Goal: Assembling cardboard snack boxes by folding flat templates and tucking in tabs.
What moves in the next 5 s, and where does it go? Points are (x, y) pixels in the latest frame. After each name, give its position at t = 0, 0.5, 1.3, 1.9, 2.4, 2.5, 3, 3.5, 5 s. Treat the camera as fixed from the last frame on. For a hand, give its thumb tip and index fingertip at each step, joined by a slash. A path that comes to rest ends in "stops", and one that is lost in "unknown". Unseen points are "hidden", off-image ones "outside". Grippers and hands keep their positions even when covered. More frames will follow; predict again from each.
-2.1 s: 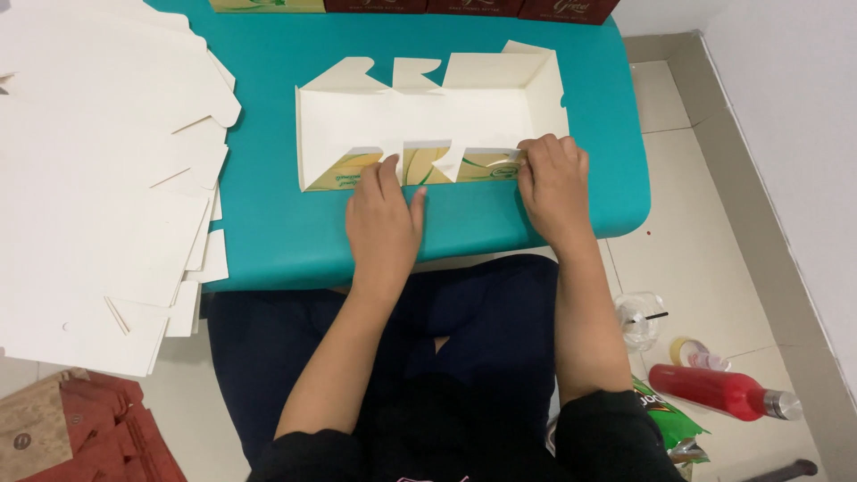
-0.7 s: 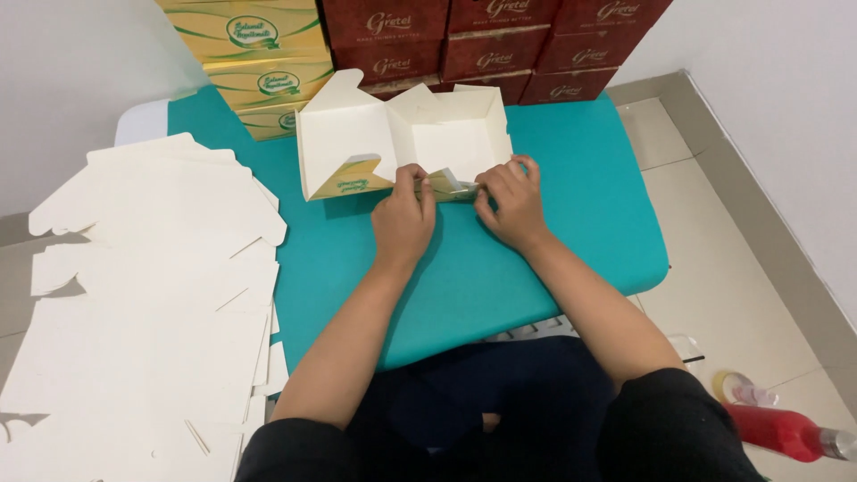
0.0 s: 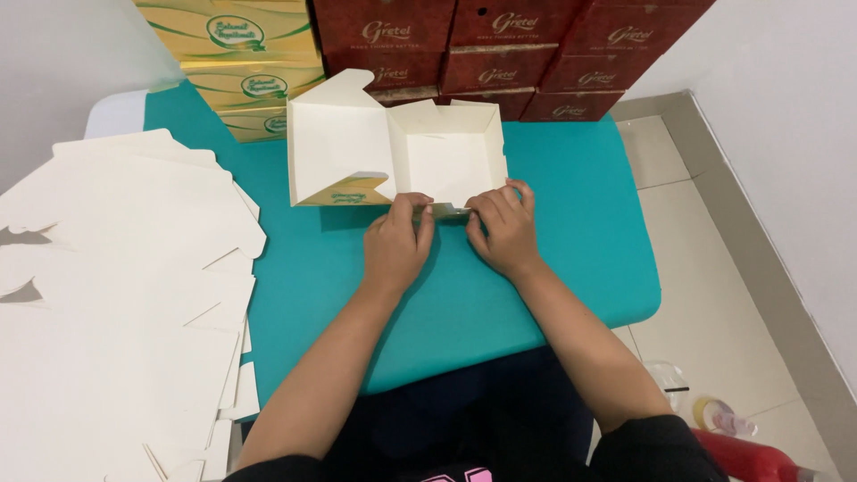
yellow and white snack box: (404, 150) (393, 163) (406, 157) (464, 197) (471, 200) (472, 199) (495, 171) (486, 161) (482, 164)
left hand: (429, 207)/(424, 206) (433, 208)/(425, 209) (455, 216)/(456, 208) (415, 231)/(418, 238) (431, 232)/(444, 209) (425, 218)/(440, 189) (454, 240)/(450, 209) (438, 228)/(436, 214) (446, 226)/(440, 220)
right hand: (471, 207)/(467, 206) (472, 207)/(470, 207) (471, 212)/(469, 211) (536, 179)/(533, 138) (526, 224)/(507, 204) (517, 229)/(511, 222) (476, 221)/(469, 216) (479, 216)/(480, 207) (469, 218)/(458, 214)

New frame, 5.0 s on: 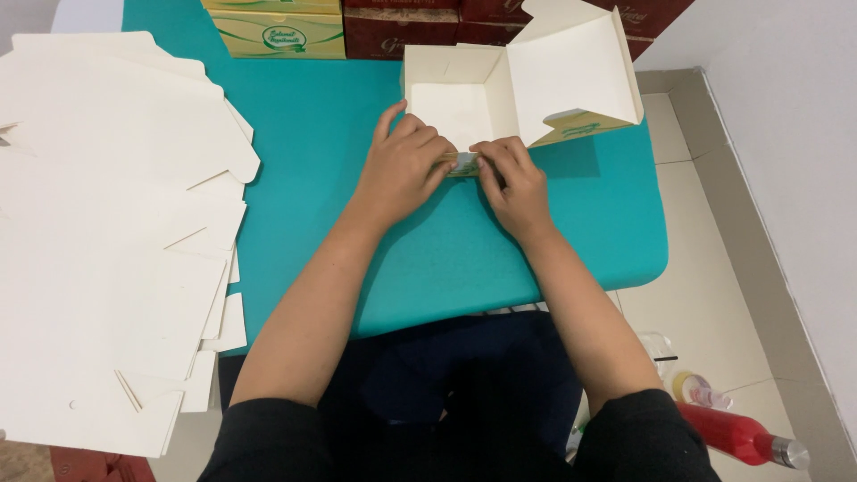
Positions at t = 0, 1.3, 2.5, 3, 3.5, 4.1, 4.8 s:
yellow and white snack box: (502, 96) (505, 94) (477, 125) (473, 126) (477, 115) (470, 118) (469, 123)
left hand: (454, 164)/(448, 156) (459, 162)/(456, 144) (377, 105)/(389, 79) (399, 121)/(412, 88) (407, 106)/(399, 60) (403, 112)/(396, 55) (407, 119)/(399, 58)
right hand: (480, 155)/(469, 149) (484, 158)/(480, 158) (536, 147)/(534, 151) (605, 101)/(573, 73) (537, 95)/(554, 41) (546, 101)/(547, 56) (544, 99)/(545, 59)

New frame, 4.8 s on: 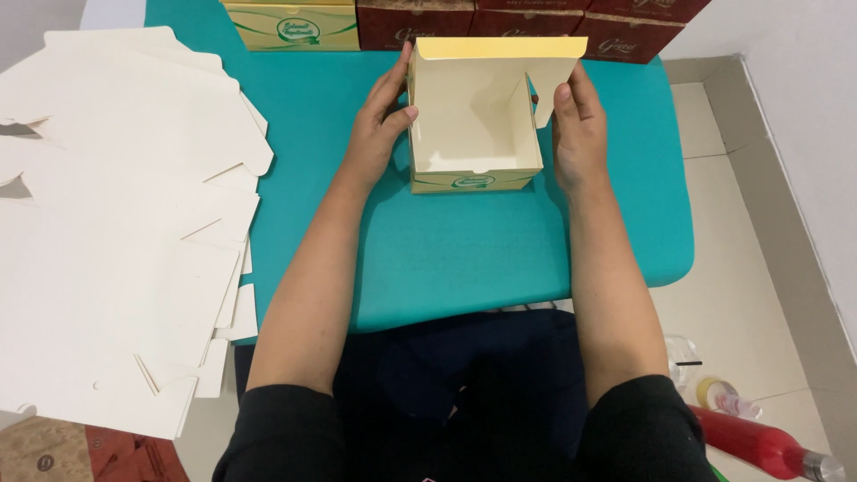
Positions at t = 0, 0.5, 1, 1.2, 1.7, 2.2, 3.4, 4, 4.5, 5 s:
yellow and white snack box: (479, 115) (480, 115) (475, 112) (477, 110) (473, 104) (472, 104) (459, 82) outside hidden hidden
flat white and yellow box template: (115, 224) (115, 224) (115, 224) (115, 224) (115, 224) (115, 224) (115, 224) (115, 224) (115, 224) (176, 169)
left hand: (416, 111)/(408, 49) (419, 113)/(410, 50) (407, 108)/(409, 51) (408, 123)/(422, 64) (438, 136)/(431, 94) (438, 138)/(429, 94) (404, 85)/(389, 80) outside outside (26, 343)/(16, 291)
right hand: (557, 89)/(560, 47) (557, 88)/(564, 50) (544, 118)/(550, 71) (534, 118)/(535, 85) (511, 137)/(507, 107) (510, 142)/(508, 103) (491, 139)/(514, 74) outside unknown

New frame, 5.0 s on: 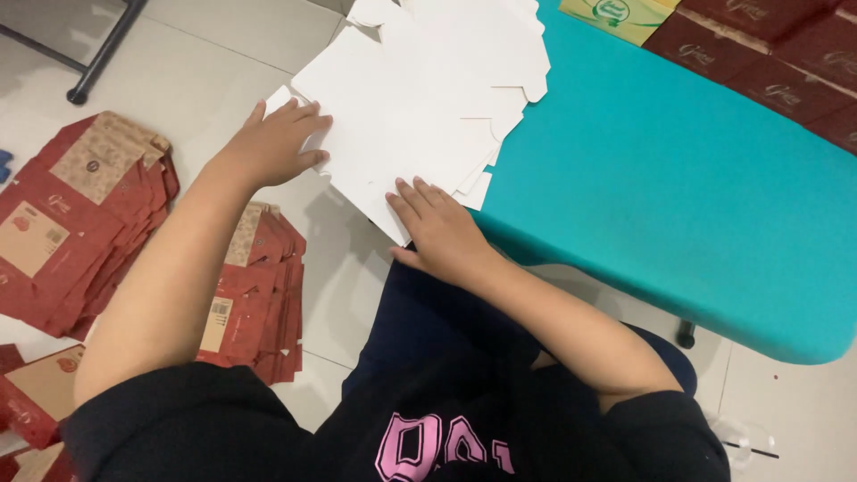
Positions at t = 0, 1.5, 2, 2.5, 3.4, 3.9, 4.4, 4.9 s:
flat white and yellow box template: (415, 100) (621, 162) (611, 164) (612, 163) (619, 170) stops
left hand: (321, 155)/(327, 121) (594, 239)/(615, 220) (591, 291)/(602, 244) (580, 275)/(579, 231) (623, 298)/(644, 257) (625, 288)/(616, 217) (617, 287)/(619, 220) (592, 238)/(571, 186)
right hand: (393, 255)/(392, 199) (720, 258)/(742, 238) (622, 251)/(619, 244) (677, 265)/(663, 268) (719, 229)/(718, 223) (673, 192)/(670, 178) (677, 242)/(669, 242) (667, 250)/(685, 238)

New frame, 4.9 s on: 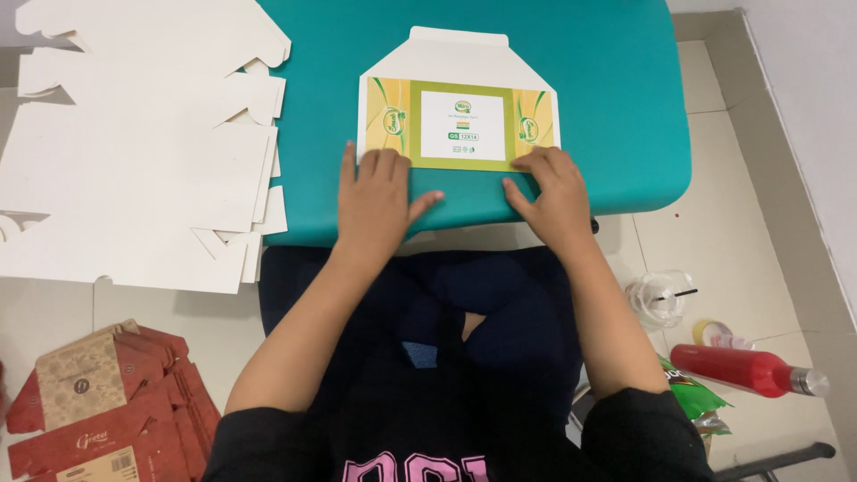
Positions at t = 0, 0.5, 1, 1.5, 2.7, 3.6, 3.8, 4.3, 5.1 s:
flat white and yellow box template: (459, 110) (464, 121) (460, 96) (459, 99) (458, 93) (498, 109) (492, 110) (485, 109) (483, 109)
left hand: (438, 198)/(396, 155) (409, 159)/(373, 120) (397, 122)/(371, 76) (455, 190)/(456, 162) (424, 202)/(408, 166) (405, 172)/(442, 148) (394, 188)/(401, 170) (382, 162)/(374, 156) (384, 189)/(384, 171)
right hand: (510, 179)/(519, 160) (548, 149)/(558, 142) (515, 162)/(519, 126) (470, 171)/(469, 166) (568, 88)/(570, 73) (480, 193)/(458, 180) (463, 205)/(453, 183) (401, 186)/(391, 159) (411, 196)/(403, 171)

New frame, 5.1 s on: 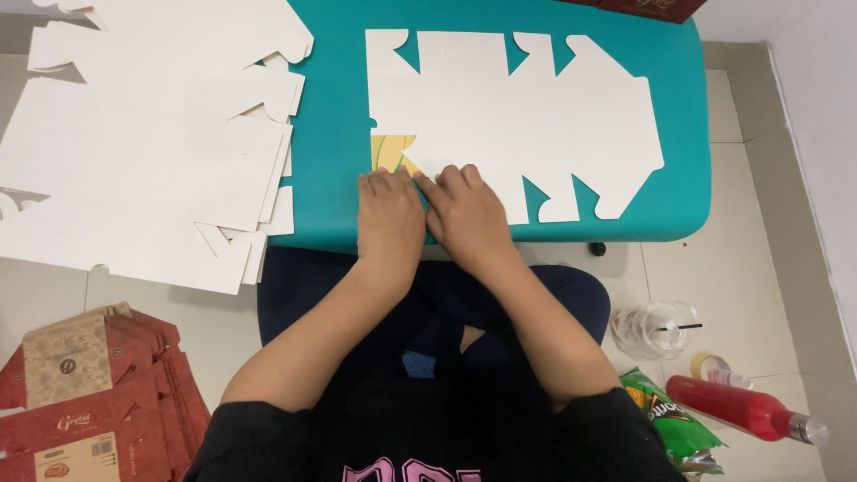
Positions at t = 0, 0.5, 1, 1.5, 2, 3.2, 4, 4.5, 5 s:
flat white and yellow box template: (506, 123) (505, 119) (505, 120) (502, 120) (497, 121) (485, 117) (489, 120) (486, 117) (474, 117)
left hand: (397, 195)/(398, 176) (392, 208)/(413, 170) (403, 223)/(430, 172) (404, 225)/(426, 173) (441, 211)/(439, 180) (504, 214)/(506, 171) (495, 209)/(494, 176) (536, 210)/(549, 171) (538, 231)/(545, 178)
right hand: (424, 206)/(419, 179) (475, 195)/(475, 173) (462, 162)/(462, 158) (509, 182)/(501, 182) (505, 188)/(494, 181) (542, 157)/(575, 126) (553, 189)/(547, 181) (545, 218)/(547, 187) (590, 180)/(611, 172)

